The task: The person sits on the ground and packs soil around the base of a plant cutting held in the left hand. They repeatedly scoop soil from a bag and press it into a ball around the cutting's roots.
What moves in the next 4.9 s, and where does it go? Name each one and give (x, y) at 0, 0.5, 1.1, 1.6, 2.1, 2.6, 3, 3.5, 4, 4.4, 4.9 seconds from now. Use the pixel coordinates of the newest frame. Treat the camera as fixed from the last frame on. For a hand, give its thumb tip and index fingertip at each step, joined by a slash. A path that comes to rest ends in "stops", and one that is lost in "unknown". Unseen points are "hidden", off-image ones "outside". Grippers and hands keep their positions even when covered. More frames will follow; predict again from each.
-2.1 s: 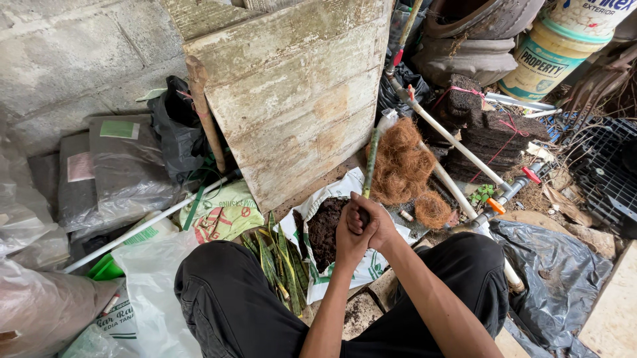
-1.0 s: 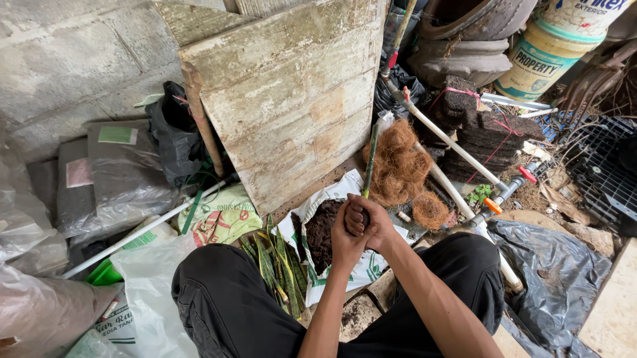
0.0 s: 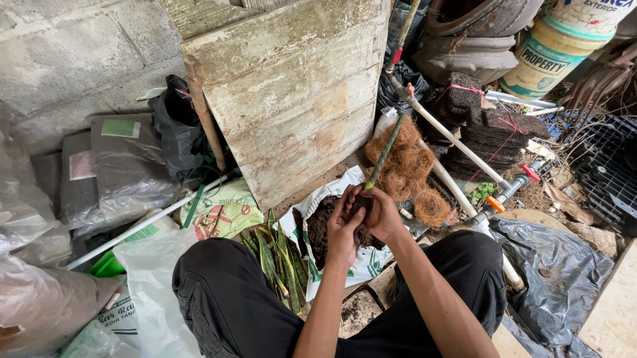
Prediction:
plant cutting with soil ball: (369, 185) (368, 185) (365, 186) (371, 183) (370, 187) (340, 188) (323, 197) (319, 191) (321, 191) stops
left hand: (365, 211)/(352, 188) (362, 210)/(352, 189) (363, 207)/(354, 194) (383, 236)/(356, 190) (386, 241)/(362, 194) (351, 203)/(325, 191) (332, 210)/(323, 208) (332, 202)/(324, 205) (333, 199)/(324, 201) (335, 199)/(327, 203) (336, 201)/(329, 204)
right hand: (364, 191)/(359, 193) (364, 192)/(358, 193) (358, 192)/(355, 197) (375, 189)/(362, 193) (371, 193)/(369, 208) (366, 185)/(341, 191) (348, 216)/(350, 213) (340, 227)/(348, 209) (345, 233)/(354, 218) (344, 227)/(353, 225) (345, 235)/(352, 229)

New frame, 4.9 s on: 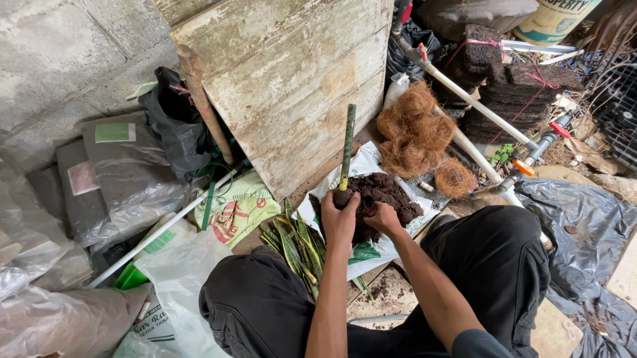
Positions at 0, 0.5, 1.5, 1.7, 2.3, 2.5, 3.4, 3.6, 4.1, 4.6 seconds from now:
left hand: (357, 193)/(349, 196) (358, 190)/(349, 192) (357, 192)/(349, 193) (357, 193)/(349, 196) (358, 197)/(351, 202) (366, 197)/(355, 199) (361, 196)/(350, 198) (354, 192)/(348, 199) (344, 190)/(345, 200) (343, 190)/(345, 199)
right hand: (364, 219)/(370, 212) (358, 224)/(362, 211) (367, 204)/(361, 203) (364, 197)/(359, 196) (377, 186)/(373, 177) (381, 188)/(376, 182) (375, 187)/(369, 181) (374, 185)/(364, 175) (372, 192)/(365, 175) (376, 188)/(371, 181)

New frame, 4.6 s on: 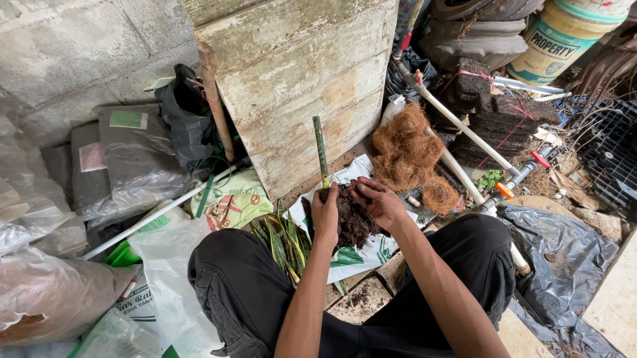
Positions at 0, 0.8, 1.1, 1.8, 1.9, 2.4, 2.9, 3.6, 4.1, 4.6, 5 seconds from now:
plant cutting with soil ball: (325, 182) (327, 183) (325, 183) (328, 181) (328, 179) (341, 177) (363, 176) (374, 176) stops
left hand: (334, 185)/(336, 194) (335, 186)/(336, 196) (334, 186)/(336, 195) (334, 185)/(337, 194) (328, 183)/(338, 194) (342, 184)/(342, 183) (366, 202)/(352, 180) (380, 213)/(360, 186) (381, 214)/(351, 184) (383, 216)/(357, 188) (367, 205)/(356, 191)
right hand: (364, 187)/(361, 181) (367, 185)/(359, 170) (369, 187)/(362, 174) (363, 185)/(355, 175) (362, 187)/(355, 174) (373, 178)/(360, 177) (379, 173)/(364, 178) (368, 176)/(365, 185) (373, 179)/(367, 182) (365, 182)/(362, 187) (371, 179)/(358, 174)

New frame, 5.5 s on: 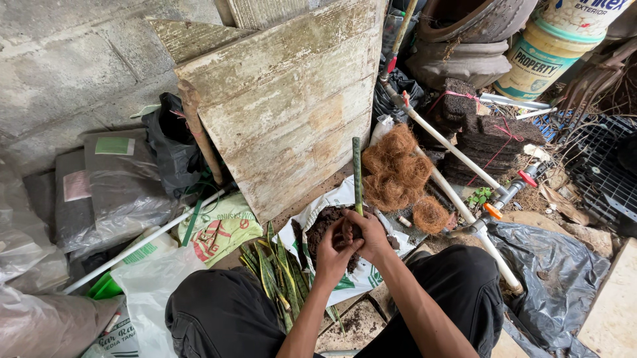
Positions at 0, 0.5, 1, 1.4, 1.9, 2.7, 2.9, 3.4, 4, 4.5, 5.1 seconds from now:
left hand: (365, 244)/(345, 222) (362, 239)/(342, 216) (367, 249)/(350, 217) (352, 233)/(340, 216) (368, 250)/(351, 218) (364, 242)/(347, 222) (360, 241)/(347, 224) (346, 234)/(339, 224) (372, 250)/(358, 227) (349, 234)/(347, 223) (367, 246)/(348, 217)
right hand: (346, 209)/(347, 217) (349, 214)/(355, 212) (353, 207)/(360, 222) (359, 207)/(342, 196) (355, 208)/(361, 224) (349, 210)/(349, 221) (355, 207)/(349, 218) (355, 209)/(335, 205) (354, 211)/(354, 229) (356, 213)/(347, 208) (357, 210)/(355, 225)

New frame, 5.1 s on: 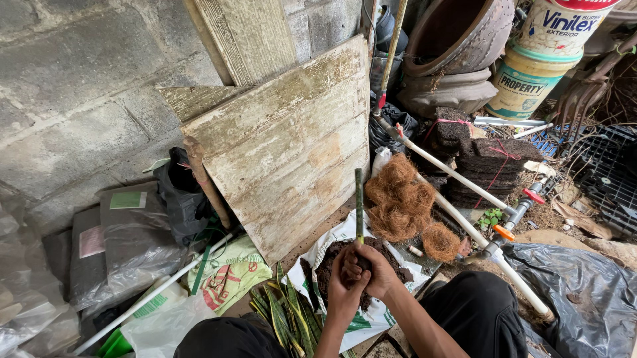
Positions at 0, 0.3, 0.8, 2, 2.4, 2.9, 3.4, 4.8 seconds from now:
left hand: (368, 275)/(350, 248) (375, 277)/(353, 252) (369, 275)/(350, 247) (377, 280)/(345, 251) (368, 275)/(342, 250) (362, 273)/(346, 247) (368, 284)/(347, 246) (353, 263)/(347, 243)
right hand: (356, 240)/(356, 255) (356, 241)/(359, 253) (356, 243)/(353, 250) (356, 245)/(355, 254) (361, 241)/(357, 249) (357, 242)/(349, 233) (355, 242)/(358, 254) (347, 247)/(345, 245)

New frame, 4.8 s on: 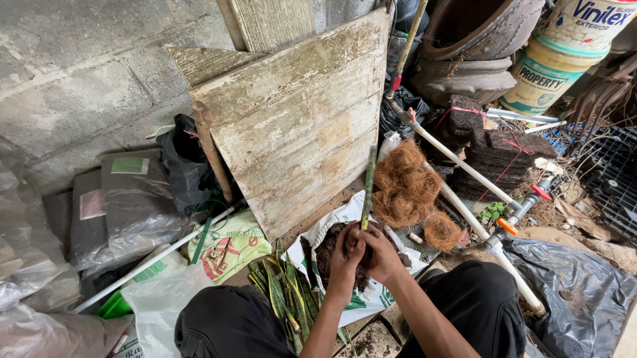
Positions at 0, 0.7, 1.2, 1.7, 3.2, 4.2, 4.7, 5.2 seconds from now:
left hand: (361, 243)/(355, 224) (367, 241)/(363, 240) (364, 237)/(362, 231) (371, 244)/(361, 235) (381, 250)/(366, 239) (361, 246)/(351, 225) (381, 254)/(360, 232) (389, 259)/(364, 229)
right hand: (355, 227)/(352, 226) (362, 222)/(357, 233) (362, 228)/(355, 238) (356, 225)/(361, 239) (363, 225)/(368, 240) (361, 229)/(346, 227) (362, 226)/(364, 241) (369, 225)/(368, 239)

